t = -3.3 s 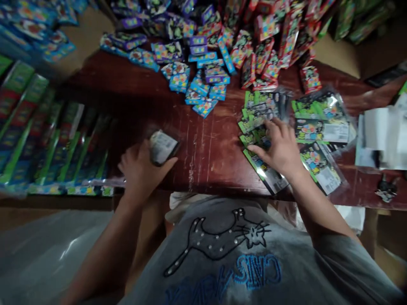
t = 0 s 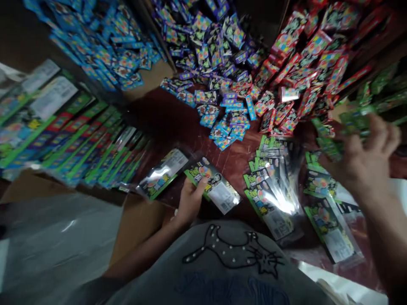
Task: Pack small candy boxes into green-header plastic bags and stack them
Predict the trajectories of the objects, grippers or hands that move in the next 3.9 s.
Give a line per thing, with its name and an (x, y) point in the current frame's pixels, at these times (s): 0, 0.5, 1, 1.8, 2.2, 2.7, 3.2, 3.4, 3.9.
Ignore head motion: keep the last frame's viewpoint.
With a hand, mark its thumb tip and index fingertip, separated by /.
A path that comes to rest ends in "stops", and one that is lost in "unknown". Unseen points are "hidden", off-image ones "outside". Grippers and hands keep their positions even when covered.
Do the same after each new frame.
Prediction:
green-header plastic bag: (213, 185) (218, 194) (218, 194) (210, 194) (197, 205) (193, 199) (192, 199) (191, 199) (195, 198)
handful of green candy boxes: (347, 130) (317, 141) stops
small blue candy box: (223, 141) (223, 141) (231, 154) (235, 179) (235, 179) (235, 179) (228, 181) (228, 172) (221, 193)
small purple candy box: hidden hidden (251, 147) (263, 184) (265, 171) (247, 186) (236, 184) (236, 178) (230, 196)
left hand: (207, 177)/(205, 172) (211, 151)/(216, 139) (227, 165)/(234, 152) (208, 203)/(227, 201) (209, 221)/(209, 191) (207, 215)/(202, 182) (205, 215)/(199, 183) (204, 214)/(198, 182) (209, 214)/(205, 181)
right hand: (318, 152)/(338, 131) (238, 145)/(240, 131) (245, 153)/(252, 132) (266, 177)/(260, 169) (273, 178)/(271, 162) (248, 199)/(234, 172) (225, 197)/(225, 168) (219, 191)/(226, 161) (229, 210)/(218, 181)

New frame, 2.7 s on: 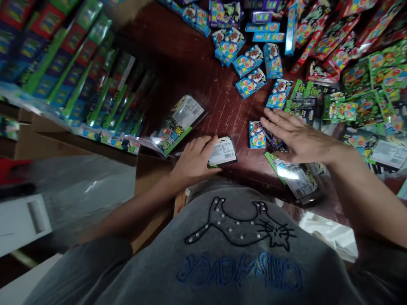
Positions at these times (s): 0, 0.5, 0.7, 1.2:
small blue candy box: (257, 135) (247, 136) (250, 124) (240, 149)
small purple candy box: (273, 138) (259, 138) (261, 129) (252, 150)
right hand: (271, 155)/(261, 120) (246, 151)/(246, 120) (240, 144)/(249, 110) (249, 165)/(239, 133)

